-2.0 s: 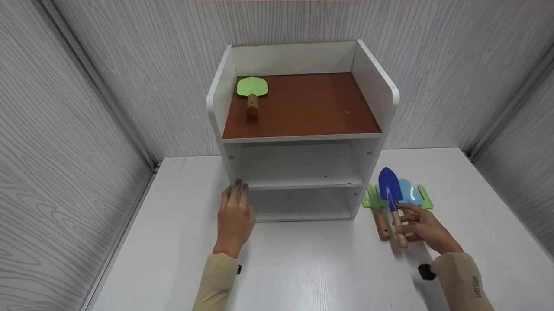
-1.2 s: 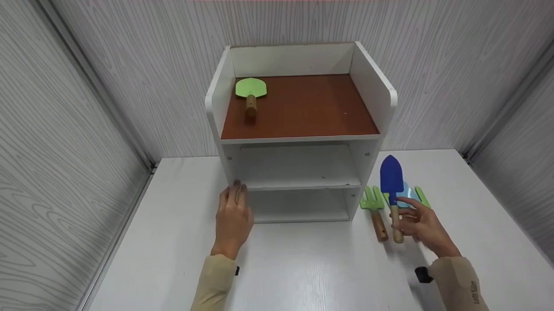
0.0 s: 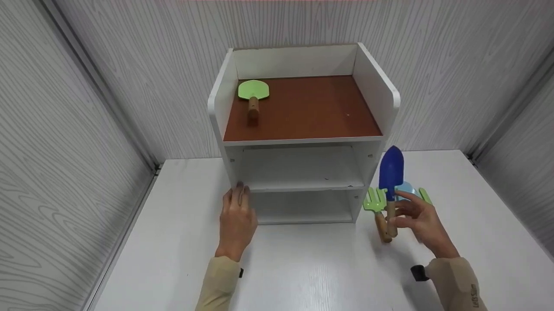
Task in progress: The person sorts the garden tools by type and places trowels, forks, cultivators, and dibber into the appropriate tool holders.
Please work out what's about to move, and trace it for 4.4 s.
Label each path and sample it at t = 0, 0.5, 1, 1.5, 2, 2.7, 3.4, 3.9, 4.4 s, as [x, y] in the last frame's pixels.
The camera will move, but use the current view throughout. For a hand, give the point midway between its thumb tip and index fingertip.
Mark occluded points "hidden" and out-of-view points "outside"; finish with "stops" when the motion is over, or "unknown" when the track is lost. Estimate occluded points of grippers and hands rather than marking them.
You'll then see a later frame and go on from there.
dark blue trowel with wooden handle: [390, 191] [389, 189] [384, 185] [373, 180] [363, 171] [348, 162] [334, 153] [329, 137] [320, 126]
right hand: [386, 202] [385, 199] [380, 197] [370, 190] [361, 184] [348, 178] [335, 169] [331, 154] [323, 144]

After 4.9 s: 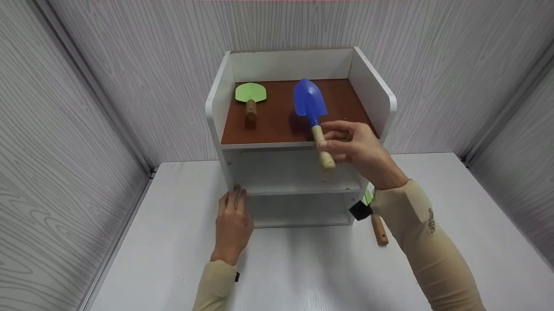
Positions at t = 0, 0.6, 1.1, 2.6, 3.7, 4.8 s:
dark blue trowel with wooden handle: [313, 118] [300, 106] [292, 104] stops
right hand: [315, 132] [299, 114] [290, 106] [288, 99] [303, 105] [326, 143]

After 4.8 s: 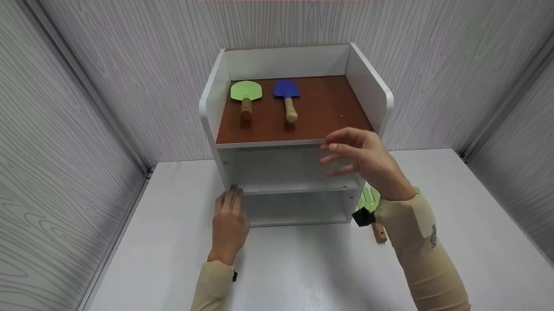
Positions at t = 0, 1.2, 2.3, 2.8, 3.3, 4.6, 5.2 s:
right hand: [323, 141] [348, 169] [379, 179] [393, 182] [408, 186] [428, 198] [425, 203]

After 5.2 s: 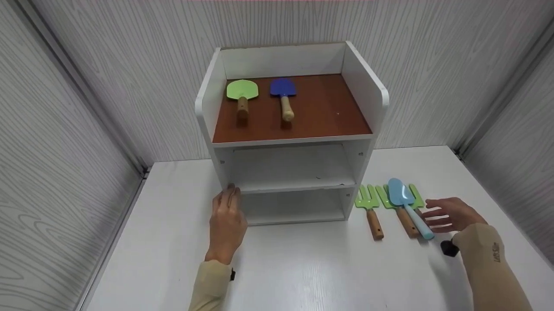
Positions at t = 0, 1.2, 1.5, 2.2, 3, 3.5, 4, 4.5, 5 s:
light blue trowel: [408, 207] [405, 208] [405, 208] [405, 208] [409, 209] [412, 206] [411, 201] [404, 202] [399, 197]
right hand: [421, 200] [413, 206] [410, 210] [409, 217] [413, 216] [416, 214] [413, 211] [407, 213] [401, 208]

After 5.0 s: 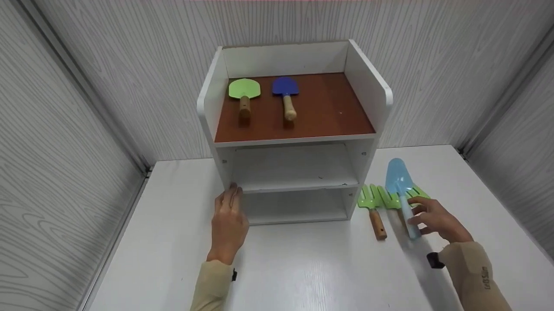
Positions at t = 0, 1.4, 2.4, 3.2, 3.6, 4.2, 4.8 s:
light blue trowel: [403, 197] [397, 196] [391, 190] [377, 177] [369, 171] [360, 161] [355, 150]
right hand: [404, 208] [396, 208] [389, 202] [374, 193] [367, 187] [359, 178] [353, 169]

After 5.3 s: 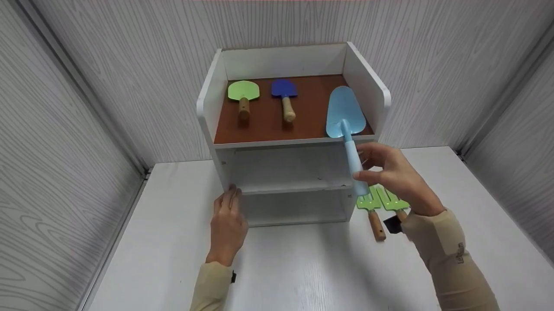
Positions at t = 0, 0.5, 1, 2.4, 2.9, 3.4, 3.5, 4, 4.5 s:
light blue trowel: [348, 137] [345, 127] [341, 118] [322, 99] [326, 97] stops
right hand: [348, 161] [345, 150] [345, 132] [330, 102] [331, 101] [336, 102] [339, 104] [347, 131] [356, 146]

